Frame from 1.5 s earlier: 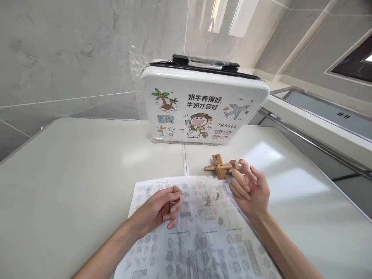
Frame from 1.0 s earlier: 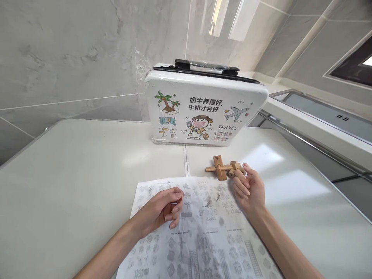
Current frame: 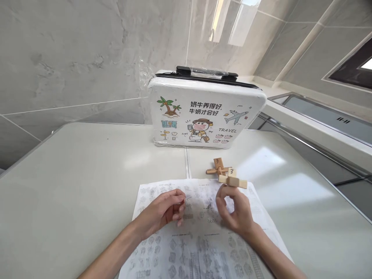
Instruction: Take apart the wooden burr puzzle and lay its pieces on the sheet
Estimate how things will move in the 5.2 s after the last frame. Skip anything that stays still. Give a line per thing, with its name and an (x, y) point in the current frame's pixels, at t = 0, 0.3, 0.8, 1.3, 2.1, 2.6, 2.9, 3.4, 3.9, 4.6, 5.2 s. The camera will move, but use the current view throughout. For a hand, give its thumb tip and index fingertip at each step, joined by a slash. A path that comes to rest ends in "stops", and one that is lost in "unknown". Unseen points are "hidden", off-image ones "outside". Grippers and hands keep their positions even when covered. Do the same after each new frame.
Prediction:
light wooden notched puzzle piece: (232, 181) (209, 200) (193, 204) (190, 209) (196, 211) (196, 209) (195, 205) (194, 208) (191, 214) stops
light wooden C-notched puzzle piece: (232, 175) (207, 196) (190, 198) (187, 200) (192, 207) (189, 196) (181, 194) (176, 194) (181, 196) (191, 193) (186, 194)
light wooden notched puzzle piece: (234, 182) (211, 200) (196, 200) (193, 204) (197, 207) (195, 197) (189, 192) (184, 190) (186, 202) (193, 200) (193, 207)
left hand: (187, 197)/(182, 207) (189, 205)/(197, 193) (193, 219)/(196, 190) (193, 229)/(195, 194) (200, 232)/(196, 197) (198, 215)/(196, 192) (189, 195)/(190, 194) (180, 186)/(182, 199) (188, 195)/(185, 207) (193, 206)/(195, 195) (187, 200)/(184, 197)
right hand: (215, 199)/(221, 203) (203, 229)/(202, 230) (199, 238)/(194, 239) (195, 218)/(191, 224) (194, 224)/(190, 199) (195, 221)/(191, 190) (195, 218)/(193, 188) (196, 222)/(190, 195) (195, 211)/(193, 202) (201, 203)/(200, 205) (196, 219)/(208, 216)

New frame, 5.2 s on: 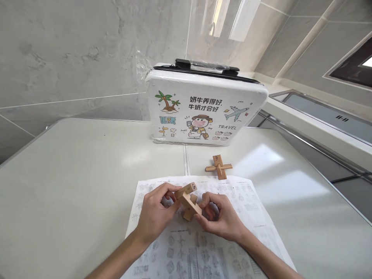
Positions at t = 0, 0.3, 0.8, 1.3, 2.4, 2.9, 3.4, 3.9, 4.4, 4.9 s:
light wooden notched puzzle piece: (189, 212) (189, 212) (189, 212) (189, 212) (190, 213) (189, 213) (168, 189) (157, 183) (157, 181) (159, 178)
light wooden C-notched puzzle piece: (184, 191) (187, 192) (183, 189) (180, 200) (180, 216) (179, 217) (160, 192) (149, 187) (151, 187) (153, 182)
light wooden notched puzzle piece: (191, 205) (194, 207) (195, 204) (200, 190) (197, 213) (196, 213) (174, 187) (163, 181) (164, 179) (165, 176)
left hand: (185, 197)/(182, 194) (184, 199)/(182, 199) (183, 195)/(175, 200) (181, 200)/(173, 208) (195, 229)/(200, 196) (195, 227)/(199, 197) (175, 197)/(175, 176) (163, 188)/(166, 171) (165, 188)/(164, 172) (168, 187)/(166, 167)
right hand: (194, 216)/(206, 213) (196, 218)/(207, 214) (200, 210)/(209, 214) (209, 186)/(206, 192) (196, 198)/(195, 197) (197, 199)/(196, 196) (198, 196)/(197, 193) (197, 196)/(196, 195) (198, 195)/(195, 195) (199, 193)/(196, 196)

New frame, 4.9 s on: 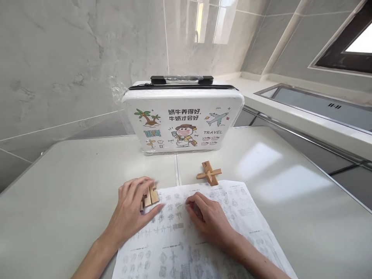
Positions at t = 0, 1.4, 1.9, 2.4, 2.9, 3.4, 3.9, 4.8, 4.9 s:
brown wooden C-notched puzzle piece: (209, 174) (187, 222) (183, 218) (181, 216) (181, 217) (182, 223) (183, 221) (185, 216) (184, 215)
brown wooden slotted piece marked 1: (210, 174) (182, 225) (178, 221) (178, 219) (179, 220) (179, 224) (179, 223) (181, 229) (180, 229)
brown wooden slotted piece marked 3: (209, 175) (180, 220) (174, 219) (173, 217) (173, 218) (172, 222) (172, 221) (175, 219) (174, 218)
left hand: (160, 202)/(155, 182) (183, 262)/(177, 195) (187, 253)/(179, 198) (188, 249)/(177, 196) (188, 246)/(177, 197) (188, 247)/(179, 201) (189, 254)/(179, 198) (193, 256)/(183, 201) (193, 256)/(182, 200)
right hand: (190, 205)/(188, 209) (190, 229)/(205, 247) (187, 213)/(194, 226) (187, 209)/(186, 222) (187, 210)/(185, 221) (187, 215)/(187, 225) (188, 215)/(190, 227) (191, 215)/(185, 216) (190, 215)/(186, 216)

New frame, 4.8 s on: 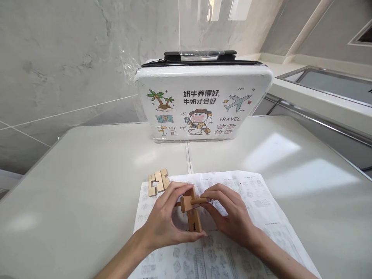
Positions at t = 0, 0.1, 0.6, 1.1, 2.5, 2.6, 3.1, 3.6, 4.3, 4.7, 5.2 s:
brown wooden C-notched puzzle piece: (199, 201) (198, 200) (198, 205) (198, 204) (198, 184) stops
brown wooden slotted piece marked 1: (193, 213) (193, 213) (192, 214) (191, 215) (180, 194) (180, 194) (183, 198) (197, 216) (214, 210) (214, 218) (221, 208)
brown wooden slotted piece marked 3: (187, 203) (186, 203) (186, 202) (187, 201) (184, 194) (184, 194) (188, 195) (197, 195) (201, 195) (196, 203) (194, 201)
left hand: (207, 239)/(196, 186) (207, 239)/(195, 185) (201, 252)/(190, 186) (201, 250)/(190, 187) (166, 187)/(186, 178) (166, 186)/(185, 178) (178, 199)/(187, 179) (208, 245)/(191, 188) (198, 205)/(202, 186) (198, 202)/(202, 204) (194, 202)/(195, 211)
right hand: (204, 200)/(199, 201) (204, 201)/(199, 201) (202, 206)/(200, 211) (201, 206)/(200, 210) (205, 188)/(212, 198) (205, 188)/(213, 198) (201, 205)/(199, 193) (200, 201)/(195, 193) (205, 201)/(198, 197) (199, 211)/(195, 203) (204, 209)/(202, 199)

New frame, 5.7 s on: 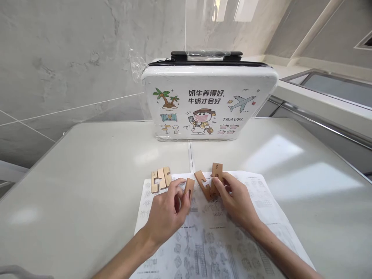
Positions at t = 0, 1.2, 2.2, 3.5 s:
light wooden notched puzzle piece: (162, 178) (162, 178) (164, 182) (155, 201)
light wooden notched puzzle piece: (168, 176) (168, 176) (169, 179) (162, 198)
brown wooden C-notched puzzle piece: (203, 185) (199, 189) (195, 192) (190, 196)
brown wooden slotted piece marked 1: (216, 180) (208, 186) (205, 191) (199, 194)
brown wooden slotted piece marked 3: (188, 192) (189, 196) (187, 196) (180, 199)
left hand: (188, 194)/(188, 183) (186, 195)/(190, 187) (180, 184)/(173, 168) (174, 208)/(167, 183)
right hand: (215, 177)/(215, 187) (210, 184)/(208, 183) (208, 188)/(203, 179) (193, 210)/(194, 184)

